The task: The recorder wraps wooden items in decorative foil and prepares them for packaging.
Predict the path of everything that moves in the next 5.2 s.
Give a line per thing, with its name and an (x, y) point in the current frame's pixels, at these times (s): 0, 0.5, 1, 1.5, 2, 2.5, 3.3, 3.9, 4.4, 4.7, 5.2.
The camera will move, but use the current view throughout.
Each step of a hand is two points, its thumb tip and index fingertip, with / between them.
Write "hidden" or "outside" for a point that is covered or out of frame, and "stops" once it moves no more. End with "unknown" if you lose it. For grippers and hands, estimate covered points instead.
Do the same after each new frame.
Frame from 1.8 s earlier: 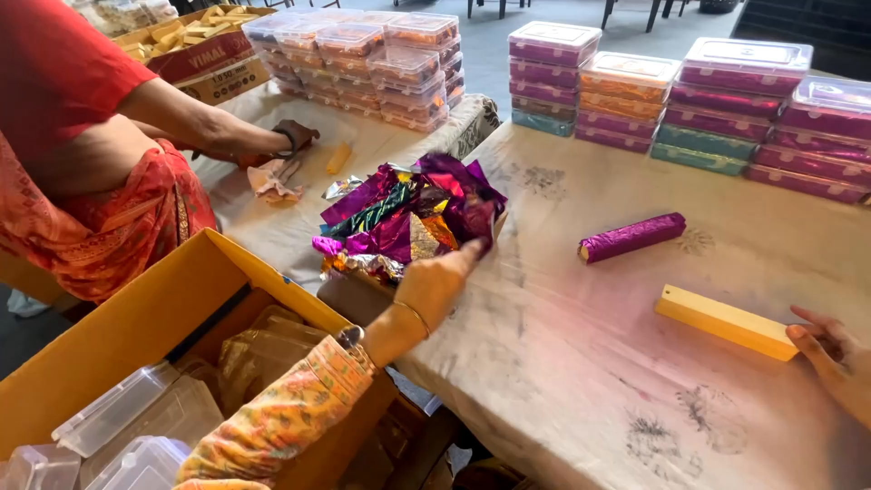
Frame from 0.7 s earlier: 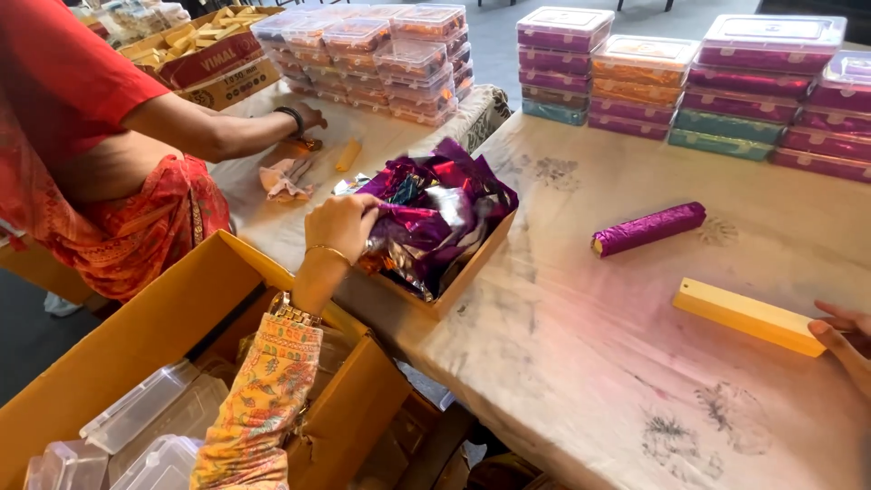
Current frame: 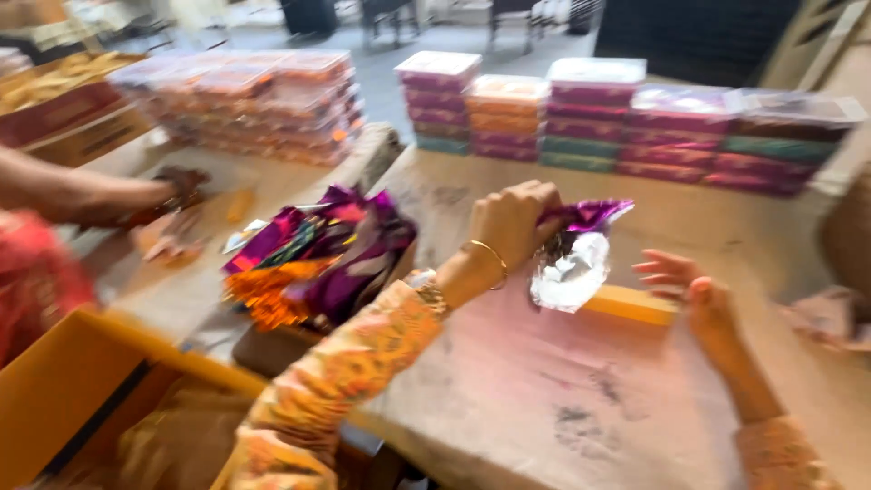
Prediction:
purple and silver foil sheet: (574, 252) (648, 291) (684, 294) (678, 304) (652, 272) (672, 310) (659, 293) (657, 303) (687, 269) (687, 255) (683, 260)
left hand: (568, 216)/(551, 210) (648, 258)/(644, 251) (644, 265)/(647, 255) (685, 295)/(655, 274) (631, 220)/(635, 219) (645, 271)/(643, 260) (627, 227)/(616, 213) (618, 226)/(633, 201) (651, 259)/(637, 206) (639, 251)/(631, 217) (645, 275)/(653, 245)
right hand: (701, 281)/(652, 257) (688, 271)/(675, 249) (693, 290)/(686, 266) (691, 282)/(682, 281) (671, 293)/(670, 287) (698, 276)/(683, 273) (721, 276)/(767, 258) (709, 291)/(699, 276) (733, 274)/(774, 229) (733, 278)/(782, 225) (725, 281)/(768, 235)

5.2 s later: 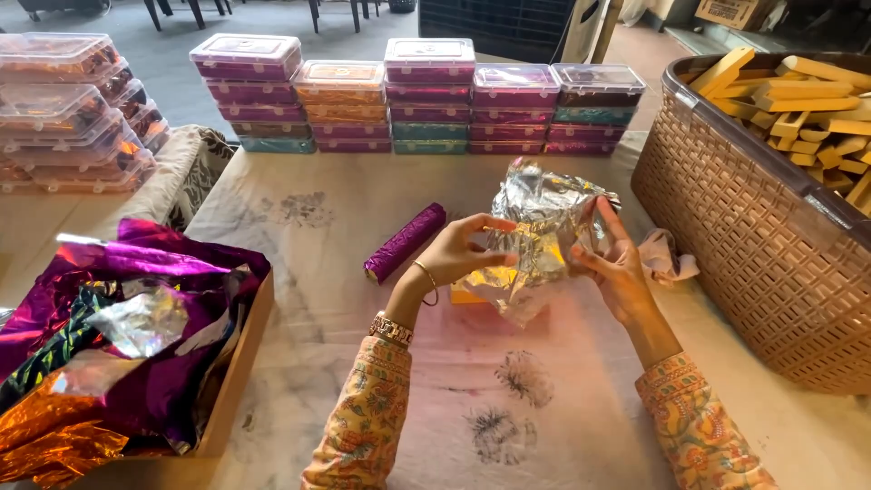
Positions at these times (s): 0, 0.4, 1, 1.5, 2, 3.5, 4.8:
purple and silver foil sheet: (539, 237) (546, 213) (499, 226) (517, 256) (510, 240) (476, 243) (490, 256)
wooden block with a small hole: (479, 293) (479, 293) (479, 293) (479, 293) (479, 293) (539, 281) (500, 278)
left hand: (512, 259)/(512, 227) (495, 238)/(498, 201) (471, 214)/(482, 173) (503, 235)/(510, 238) (465, 205)/(472, 202) (496, 263)/(492, 266) (477, 327)/(469, 295)
right hand: (575, 249)/(597, 200) (570, 258)/(600, 195) (590, 230)/(619, 190) (539, 275)/(551, 222) (559, 246)/(551, 238) (553, 300)/(560, 273) (522, 301)/(527, 280)

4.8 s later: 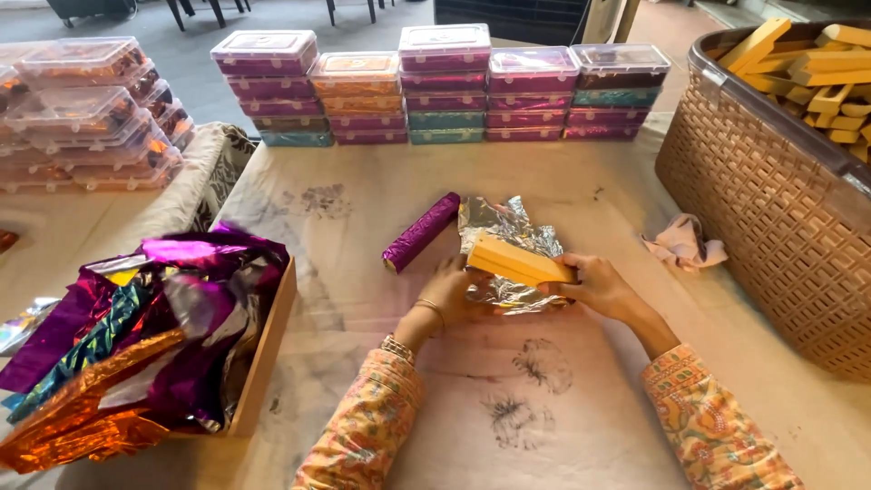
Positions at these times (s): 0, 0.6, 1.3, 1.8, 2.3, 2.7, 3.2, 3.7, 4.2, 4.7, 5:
purple and silver foil sheet: (509, 245) (504, 259) (495, 263) (491, 264) (502, 264) (507, 271) stops
wooden block with a small hole: (520, 263) (523, 284) (524, 280) (523, 278) (527, 272) (522, 278) (518, 286) (519, 289) (525, 289) stops
left hand: (497, 315)/(489, 284) (489, 301)/(486, 264) (481, 290)/(463, 283) (480, 283)/(455, 287) (494, 293)/(483, 275) (489, 282)/(478, 277) (490, 280)/(478, 279) (484, 278)/(471, 266) (515, 306)/(498, 281) stops
right hand: (542, 289)/(548, 268) (549, 300)/(549, 282) (550, 283)/(545, 266) (550, 277)/(557, 253) (547, 293)/(549, 258) (549, 278)/(550, 261) (550, 272)/(556, 276) (552, 269)/(549, 276) (550, 273)/(547, 278) (560, 266)/(557, 266) (559, 265)/(554, 263)

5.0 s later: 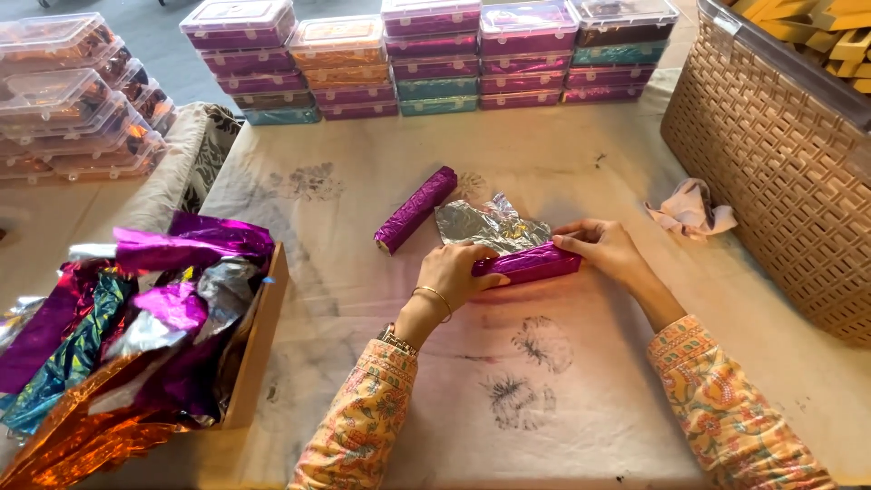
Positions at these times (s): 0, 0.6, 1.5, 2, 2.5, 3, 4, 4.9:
purple and silver foil sheet: (509, 245) (507, 246) (504, 246) (507, 251) (506, 256) (508, 257) (514, 258) (517, 264)
left hand: (508, 281)/(494, 258) (505, 276)/(486, 248) (487, 287)/(483, 255) (488, 293)/(476, 244) (476, 251)/(426, 216) (495, 260)/(483, 256) (493, 259)/(483, 244) (489, 261)/(498, 245)
right hand: (560, 237)/(555, 235) (534, 273)/(530, 245) (542, 273)/(531, 244) (542, 277)/(537, 240) (543, 278)/(541, 244) (542, 279)/(540, 246) (540, 276)/(539, 243) (543, 257)/(537, 229)

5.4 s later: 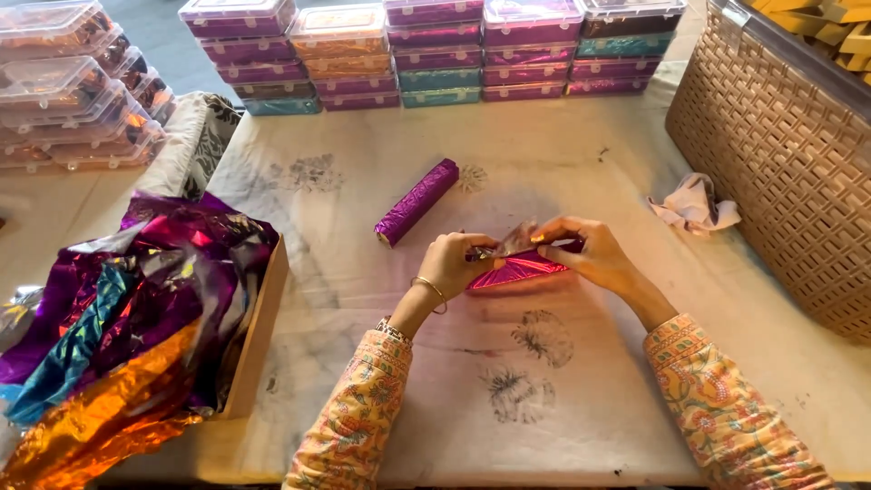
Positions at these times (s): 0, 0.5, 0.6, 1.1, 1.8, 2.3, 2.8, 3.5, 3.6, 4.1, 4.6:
purple and silver foil sheet: (519, 263) (516, 262) (516, 261) (520, 258) (513, 266) (517, 261) (516, 257) (482, 224) (459, 213) (445, 199) (443, 200)
wooden block with a small hole: (521, 267) (516, 263) (516, 261) (520, 258) (513, 266) (517, 261) (516, 257) (482, 224) (459, 213) (445, 199) (443, 200)
left hand: (503, 264)/(494, 244) (493, 257)/(501, 246) (498, 254)/(496, 245) (499, 267)/(488, 260) (481, 257)/(493, 251) (498, 278)/(491, 254) (496, 263)/(488, 251) (464, 246)/(445, 234) (445, 234)/(427, 226) (429, 223)/(418, 212) (424, 221)/(410, 212)
right hand: (544, 253)/(534, 239) (540, 265)/(529, 209) (541, 263)/(526, 213) (538, 255)/(527, 233) (536, 258)/(528, 245) (536, 254)/(528, 245) (529, 274)/(524, 242) (534, 250)/(537, 209) (537, 249)/(538, 214) (539, 249)/(530, 224) (539, 253)/(530, 228)

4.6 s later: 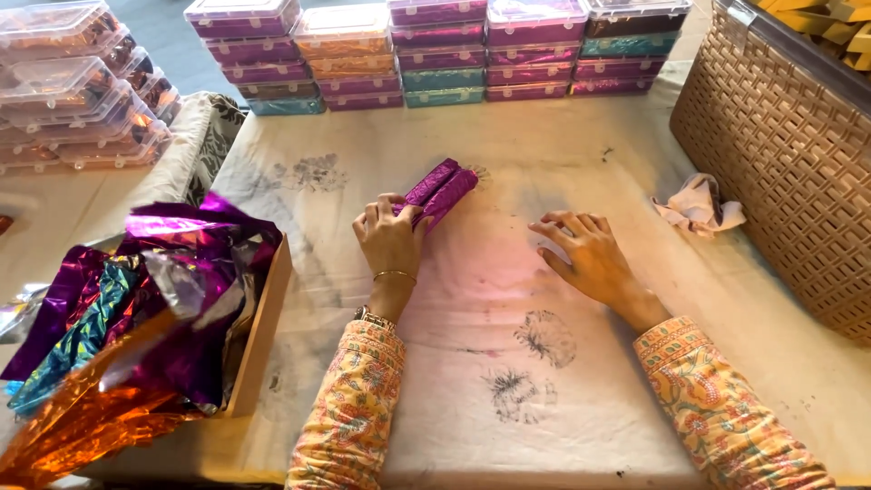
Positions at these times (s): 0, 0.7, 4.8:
left hand: (429, 218)/(415, 209) (429, 198)/(421, 188) unknown
right hand: (543, 252)/(534, 227) (604, 224)/(607, 194) outside

